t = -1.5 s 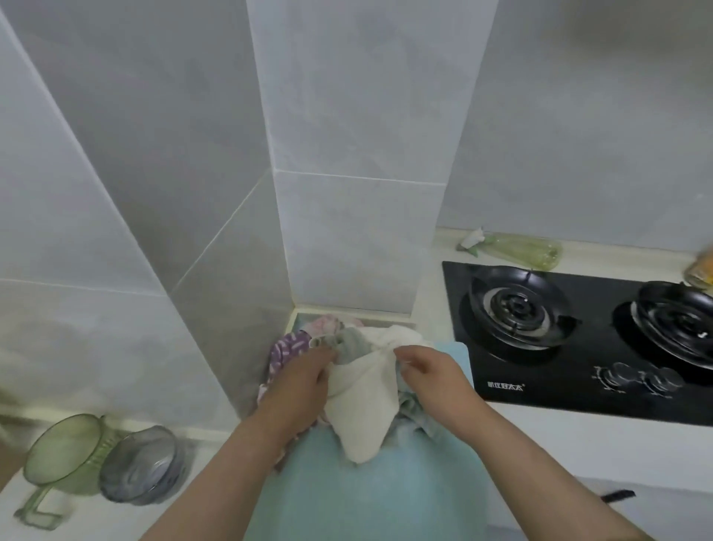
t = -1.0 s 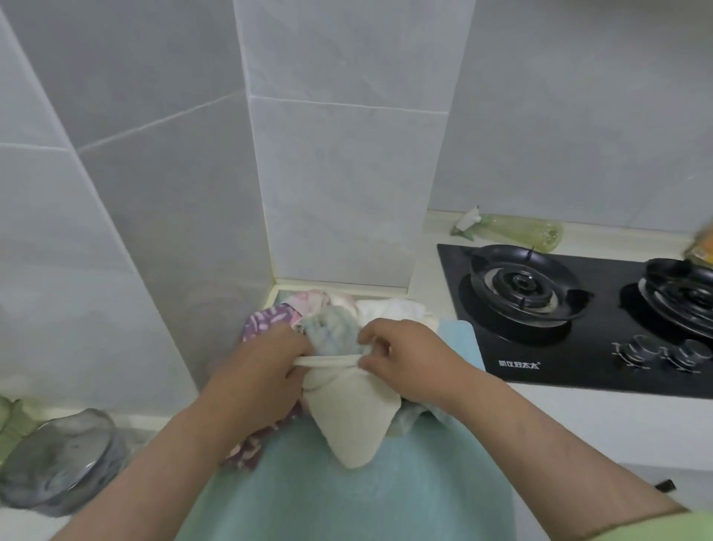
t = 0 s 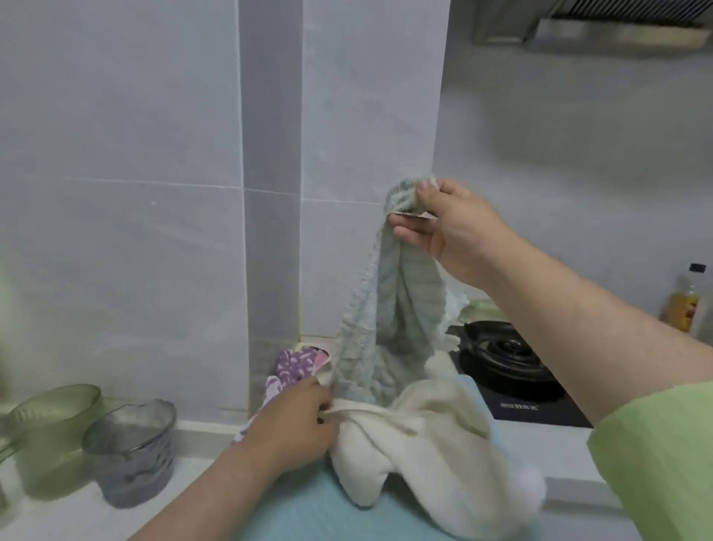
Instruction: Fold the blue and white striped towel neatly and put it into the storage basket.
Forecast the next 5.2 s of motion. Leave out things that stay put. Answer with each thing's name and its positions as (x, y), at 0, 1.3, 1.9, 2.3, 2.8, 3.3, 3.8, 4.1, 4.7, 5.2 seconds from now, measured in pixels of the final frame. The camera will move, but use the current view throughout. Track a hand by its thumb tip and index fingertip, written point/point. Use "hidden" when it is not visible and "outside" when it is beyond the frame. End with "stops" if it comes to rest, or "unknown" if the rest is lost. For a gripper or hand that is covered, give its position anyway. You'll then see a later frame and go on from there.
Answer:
blue and white striped towel: (392, 307) (398, 274) (417, 321) (411, 398) (383, 449) (352, 506) (343, 523) (331, 530) (295, 540) (296, 536)
cream towel with red print: (429, 452) (361, 389) stops
left hand: (339, 412)/(329, 417) (279, 104)/(275, 112) (172, 205)/(193, 210) (218, 249)/(236, 257) (246, 321)/(273, 308) (277, 475)/(271, 451) (233, 528)/outside (190, 503)/(213, 506) (190, 531)/(203, 522) (185, 531)/(202, 520)
right hand: (417, 182)/(415, 192) (598, 67)/(575, 99) (686, 77)/(685, 61) (582, 193)/(592, 196) (501, 285)/(489, 275) (452, 486)/(412, 450) (410, 456)/(412, 460) (311, 448)/(322, 457) (214, 468)/(208, 477) (202, 481)/(200, 483)

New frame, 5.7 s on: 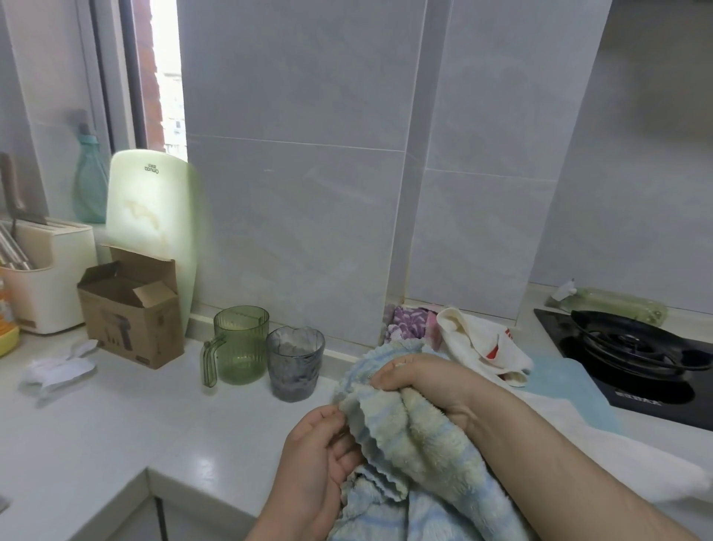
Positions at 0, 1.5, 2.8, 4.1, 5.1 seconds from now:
blue and white striped towel: (412, 457) (415, 445) (367, 395) (549, 399) (479, 466)
left hand: (344, 417)/(353, 416) (317, 380)/(343, 378) (307, 246)/(323, 254) (358, 165)/(360, 193) (388, 345)/(383, 320)
right hand: (370, 388)/(370, 393) (434, 397)/(419, 411) (521, 413)/(524, 417) outside (599, 406)/(597, 382)

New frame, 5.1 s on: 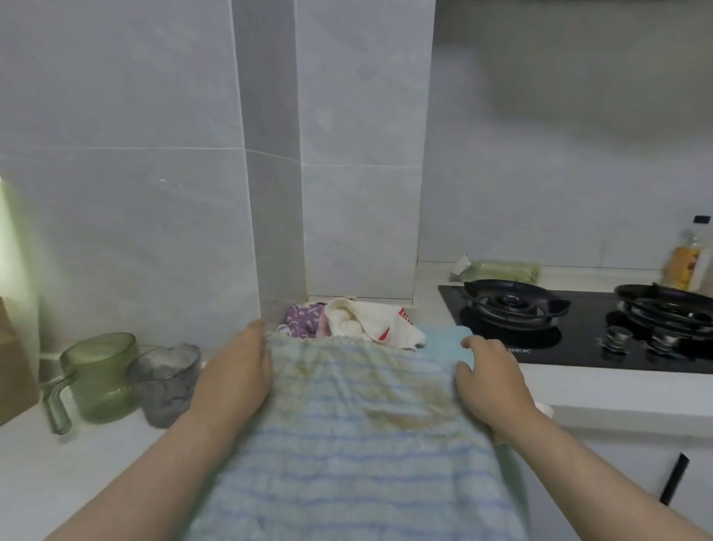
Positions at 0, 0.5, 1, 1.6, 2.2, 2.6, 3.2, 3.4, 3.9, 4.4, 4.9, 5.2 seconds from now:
blue and white striped towel: (362, 446) (362, 486) (365, 500) (357, 505) (359, 507) (353, 519) outside outside (349, 507) (342, 484) stops
left hand: (265, 347)/(260, 322) (264, 478)/(275, 467) outside outside outside outside (133, 529)/outside (116, 528)/outside (208, 423)/(192, 457) (237, 416)/(216, 434) (247, 408)/(221, 424) (236, 405)/(220, 428)
right hand: (463, 365)/(463, 343) (463, 487)/(452, 457) outside outside outside outside outside outside (515, 452)/(512, 474) (463, 406)/(462, 421) (442, 412)/(443, 418) (469, 411)/(469, 425)

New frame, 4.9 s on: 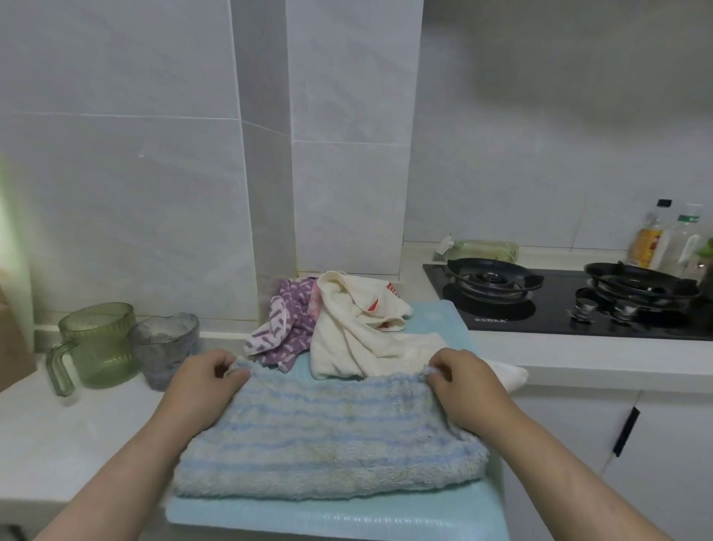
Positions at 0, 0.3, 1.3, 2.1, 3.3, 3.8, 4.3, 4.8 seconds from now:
blue and white striped towel: (334, 435) (336, 432) (345, 454) (344, 432) stops
left hand: (246, 369)/(224, 382) (236, 366)/(223, 386) (234, 378)/(214, 391) (250, 362)/(251, 349) (422, 489)/(402, 408) (423, 485)/(401, 409) (404, 457)/(400, 409) (412, 468)/(386, 394)
right hand: (427, 368)/(428, 374) (451, 367)/(452, 379) (479, 398)/(483, 411) (452, 373)/(458, 380) (471, 470)/(456, 456) (483, 473)/(473, 481) (498, 496)/(515, 498) (450, 414)/(449, 412)

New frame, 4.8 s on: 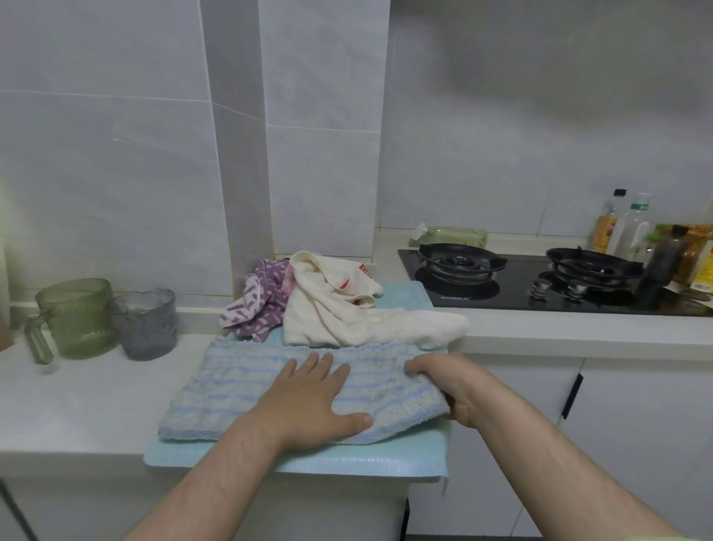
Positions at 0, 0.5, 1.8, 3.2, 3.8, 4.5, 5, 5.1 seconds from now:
blue and white striped towel: (310, 390) (349, 384) (337, 387) (324, 383) (326, 391) (326, 391) (328, 389) (329, 386)
left hand: (368, 417)/(350, 358) (356, 384)/(344, 350) (191, 343)/(206, 337) (274, 433)/(268, 441) (316, 378)/(305, 339) (308, 368)/(299, 338) (293, 387)/(278, 366) (296, 387)/(286, 369)
right hand: (405, 372)/(404, 371) (441, 348)/(429, 346) (329, 309)/(332, 317) (381, 427)/(346, 403) (348, 376)/(352, 345) (348, 378)/(357, 348) (358, 379)/(371, 377) (360, 380)/(361, 365)

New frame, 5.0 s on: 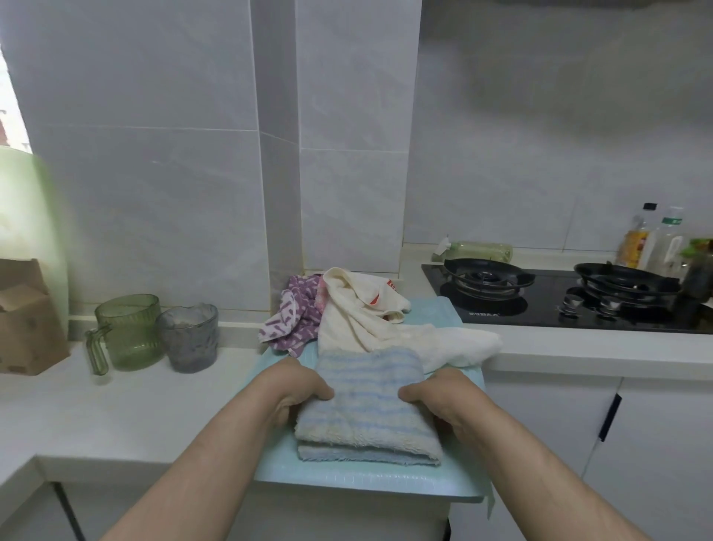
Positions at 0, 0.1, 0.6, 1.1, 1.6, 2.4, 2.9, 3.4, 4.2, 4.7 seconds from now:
blue and white striped towel: (368, 405) (369, 402) (369, 381) (364, 380) (363, 382) (362, 388) (373, 389) (372, 402) (369, 399) (370, 395)
left hand: (335, 402)/(315, 381) (338, 402)/(324, 384) (330, 394)/(340, 375) (323, 387)/(321, 355) (323, 390)/(335, 358) (327, 389)/(335, 356) (331, 353)/(316, 377) (343, 412)/(343, 369) (341, 417)/(332, 362) (330, 413)/(331, 381)
right hand: (398, 395)/(409, 394) (401, 396)/(400, 381) (400, 385)/(399, 351) (407, 387)/(398, 360) (410, 400)/(390, 366) (406, 392)/(393, 357) (406, 357)/(412, 379) (407, 406)/(411, 380) (397, 403)/(402, 369) (406, 409)/(404, 379)

